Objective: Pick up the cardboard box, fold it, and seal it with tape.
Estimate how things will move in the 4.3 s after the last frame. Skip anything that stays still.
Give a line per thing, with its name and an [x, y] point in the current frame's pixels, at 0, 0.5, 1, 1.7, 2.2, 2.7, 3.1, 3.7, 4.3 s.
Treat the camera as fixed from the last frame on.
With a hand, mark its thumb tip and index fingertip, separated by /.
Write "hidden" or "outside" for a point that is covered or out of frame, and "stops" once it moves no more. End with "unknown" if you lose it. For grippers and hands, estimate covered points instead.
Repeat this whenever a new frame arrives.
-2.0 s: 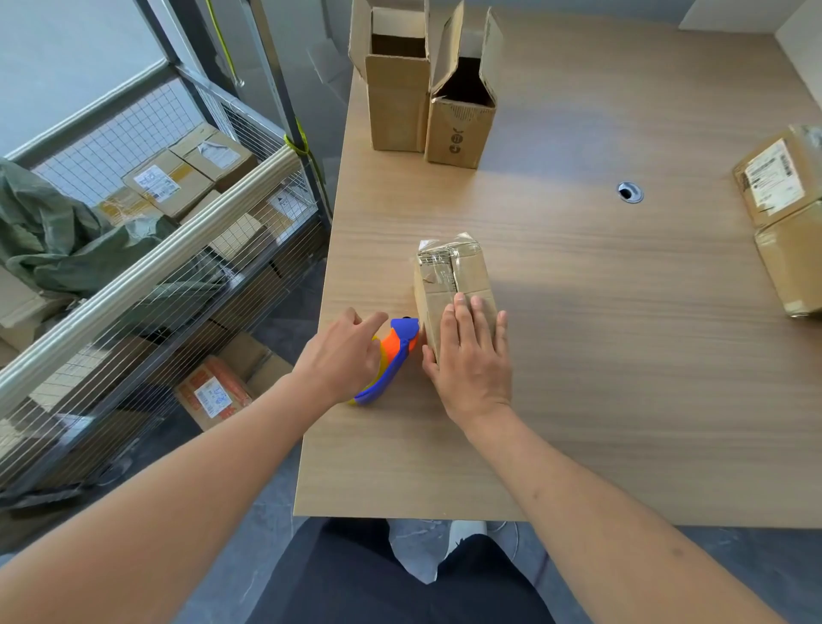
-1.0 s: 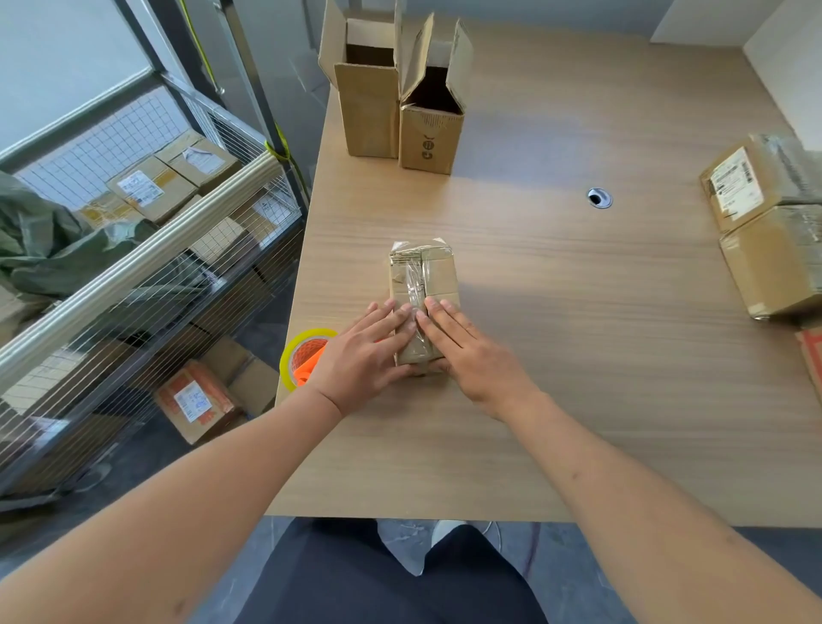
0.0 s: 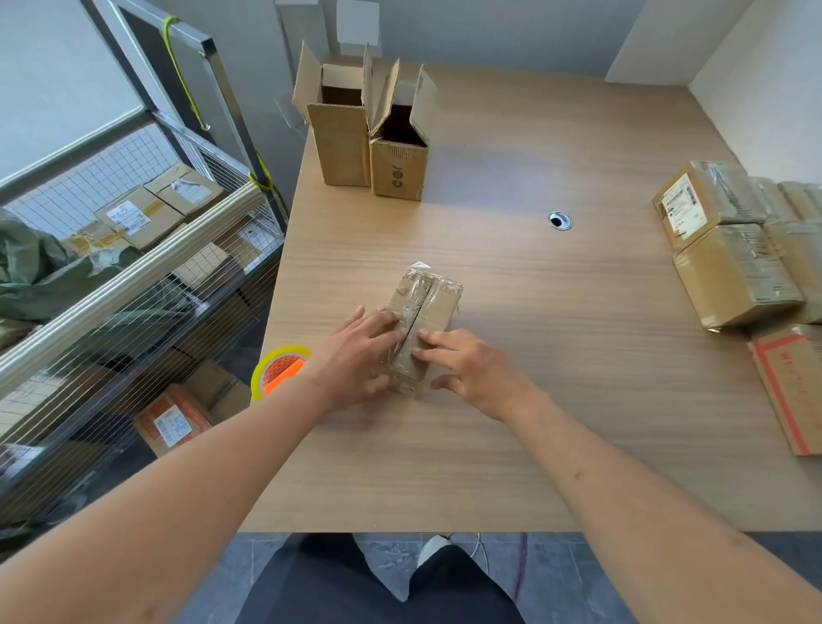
small taped cardboard box: [420, 327] [432, 330] [432, 327] [412, 323] [416, 323] [419, 327] [430, 341] [433, 329] [422, 323]
left hand: [391, 379]/[401, 328] [409, 383]/[410, 324] [391, 370]/[408, 322] [372, 371]/[389, 335] [390, 392]/[411, 341] [383, 358]/[415, 323] [381, 345]/[421, 322] [404, 384]/[407, 343] [392, 377]/[405, 338]
right hand: [434, 383]/[417, 347] [425, 368]/[420, 356] [397, 397]/[415, 354] [401, 380]/[413, 342] [457, 375]/[428, 340] [422, 378]/[440, 338] [481, 362]/[444, 335] [441, 376]/[435, 341] [430, 382]/[434, 349]

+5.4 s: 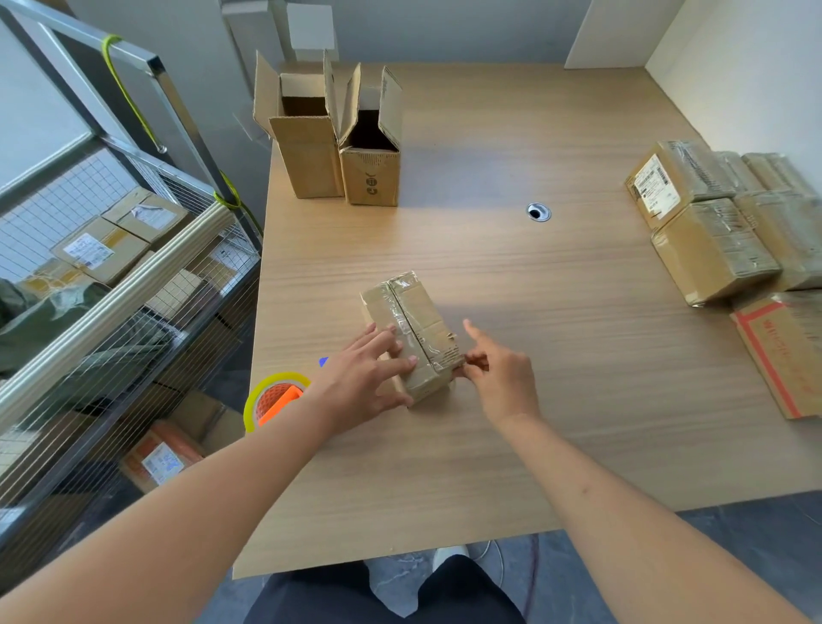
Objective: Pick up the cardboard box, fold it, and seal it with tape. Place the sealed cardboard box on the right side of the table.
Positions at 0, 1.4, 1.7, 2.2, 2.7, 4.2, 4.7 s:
small taped cardboard box: [411, 337] [413, 343] [410, 336] [399, 329] [487, 277] outside outside
left hand: [405, 403]/[408, 363] [409, 362]/[409, 334] [409, 357]/[410, 328] [367, 323]/[364, 287] [421, 251]/[422, 207] [820, 317]/[796, 280] [794, 312]/[765, 284]
right hand: [458, 370]/[463, 324] [414, 415]/[456, 348] [405, 407]/[455, 348] [384, 360]/[406, 296] [450, 283]/[506, 220] outside outside

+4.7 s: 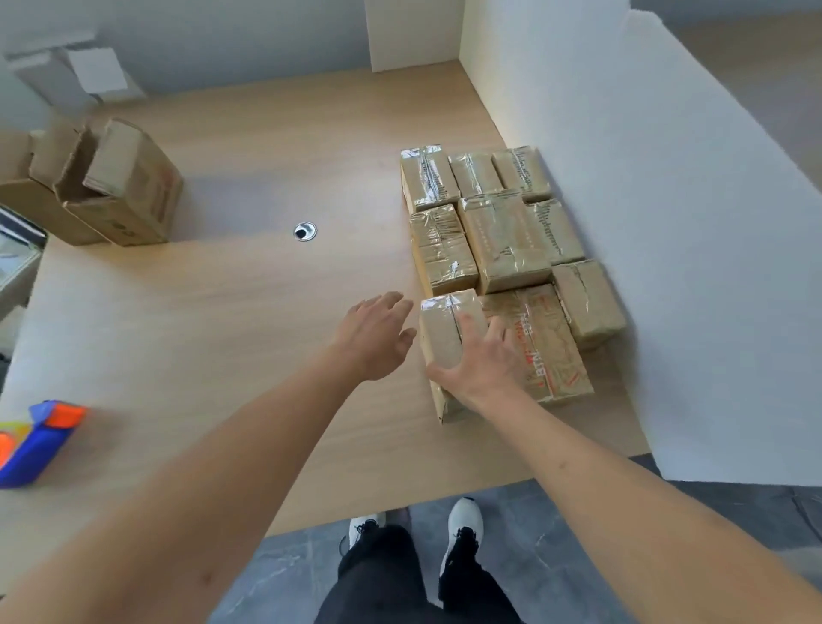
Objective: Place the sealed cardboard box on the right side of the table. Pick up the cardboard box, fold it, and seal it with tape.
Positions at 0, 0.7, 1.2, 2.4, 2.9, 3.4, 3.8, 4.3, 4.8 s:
cardboard box with printed logo: [122, 187] [122, 187] [122, 187] [122, 187] [122, 187] [122, 187] [121, 184] [116, 236] [129, 326]
left hand: [411, 328]/[406, 300] [410, 336]/[408, 315] [391, 305]/[383, 277] outside outside outside [15, 205]/[22, 185] [16, 244]/[28, 215] [34, 350]/[48, 341]
right hand: [427, 365]/[462, 316] [429, 360]/[465, 313] [417, 300]/[432, 276] outside outside outside/[33, 178] [99, 203]/[106, 183] [109, 249]/[105, 230] [158, 312]/[134, 298]

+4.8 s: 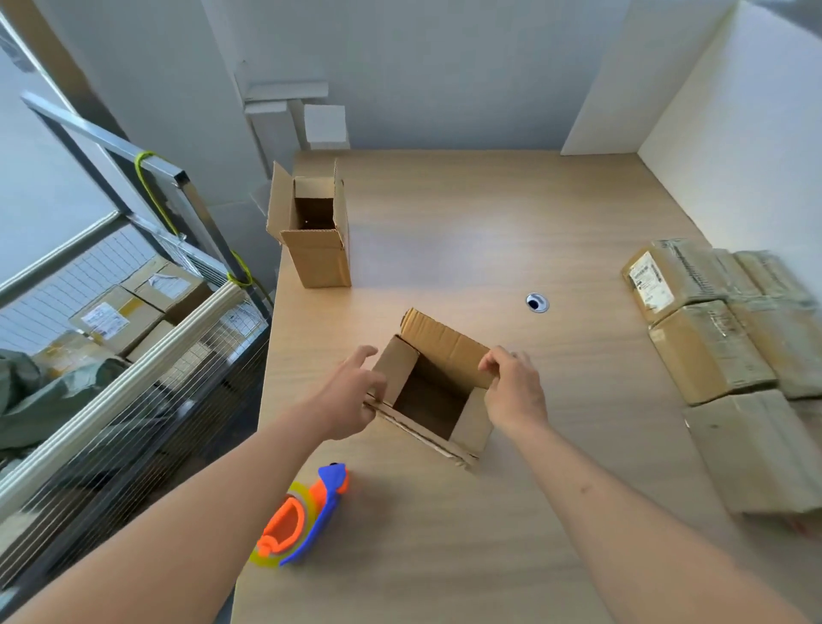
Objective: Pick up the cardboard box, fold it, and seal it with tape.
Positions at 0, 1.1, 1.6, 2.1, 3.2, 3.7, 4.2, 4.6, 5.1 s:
blue and orange tape dispenser: [298, 518] [298, 518] [298, 518] [297, 508] [373, 457] [379, 456] [379, 455] [380, 459] [374, 470]
cardboard box with printed logo: [433, 392] [427, 449] [430, 444] [429, 448] [419, 465] stops
left hand: [367, 412]/[381, 404] [393, 485]/[376, 452] [342, 499]/[332, 459] [319, 538]/[299, 464] [351, 493]/[389, 425] [353, 492]/[399, 420] [353, 491]/[400, 420] [392, 497]/[415, 441] [382, 499]/[404, 451]
right hand: [502, 387]/[481, 370] [451, 439]/[456, 415] [452, 453]/[444, 418] [447, 460]/[440, 425] [457, 439]/[448, 433] [433, 449]/[428, 448] [444, 450]/[428, 436] [436, 449]/[435, 448] [450, 451]/[447, 450]

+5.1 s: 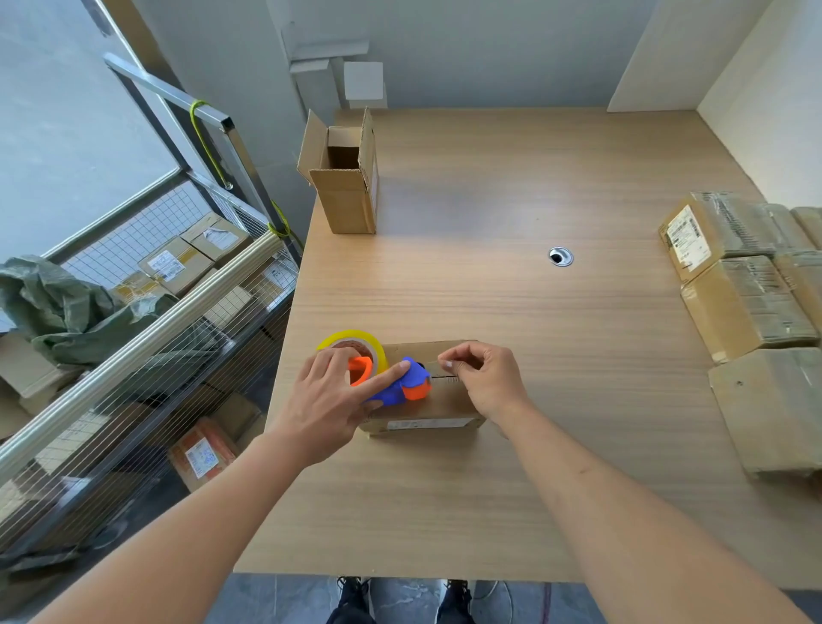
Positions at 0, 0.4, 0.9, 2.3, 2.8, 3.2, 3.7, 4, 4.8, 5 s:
blue and orange tape dispenser: [371, 372] [372, 379] [378, 374] [282, 376] [308, 398] [304, 407] [297, 408] [293, 410] [294, 423] [291, 405]
cardboard box with printed logo: [420, 386] [420, 386] [420, 386] [414, 386] [438, 384] stops
left hand: [376, 395]/[398, 355] [381, 396]/[405, 358] [381, 399]/[407, 358] [295, 372]/[328, 358] [324, 395]/[349, 378] [317, 408]/[344, 378] [317, 408]/[342, 377] [315, 403]/[340, 373] [320, 400]/[343, 382] [318, 388]/[344, 366]
right hand: [446, 368]/[442, 365] [511, 375]/[509, 376] [494, 383]/[494, 381] [448, 362]/[462, 336] [413, 363]/[422, 335] [391, 370]/[414, 330] [390, 372]/[415, 330] [389, 371]/[414, 331] [389, 373]/[414, 332] [371, 386]/[414, 332]

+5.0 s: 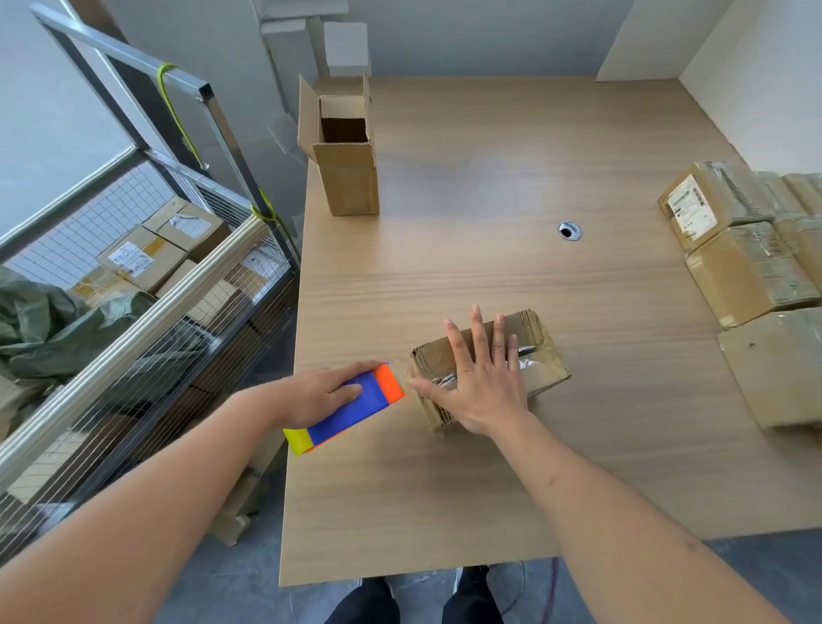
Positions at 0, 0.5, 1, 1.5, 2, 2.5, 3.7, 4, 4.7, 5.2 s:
blue and orange tape dispenser: [343, 408] [347, 378] [385, 363] [390, 380] [392, 391] [400, 407] [376, 461] [364, 444] [393, 439] [364, 451]
cardboard box with printed logo: [487, 369] [489, 375] [486, 375] [479, 367] [453, 362] [453, 362] [453, 362] [453, 362] [461, 356] [458, 357]
left hand: [357, 385]/[381, 359] [351, 360]/[369, 324] [383, 352]/[403, 311] [381, 377]/[408, 331] [376, 399]/[412, 348] [382, 414]/[422, 359] [375, 440]/[415, 408] [370, 420]/[406, 397] [390, 419]/[422, 396] [365, 428]/[391, 402]
right hand: [418, 378]/[452, 318] [415, 411]/[449, 327] [474, 368]/[517, 332] [479, 368]/[490, 331] [445, 350]/[434, 344] [447, 368]/[436, 382] [528, 400]/[527, 404] [511, 398]/[510, 402] [461, 397]/[463, 354] [457, 399]/[459, 357]

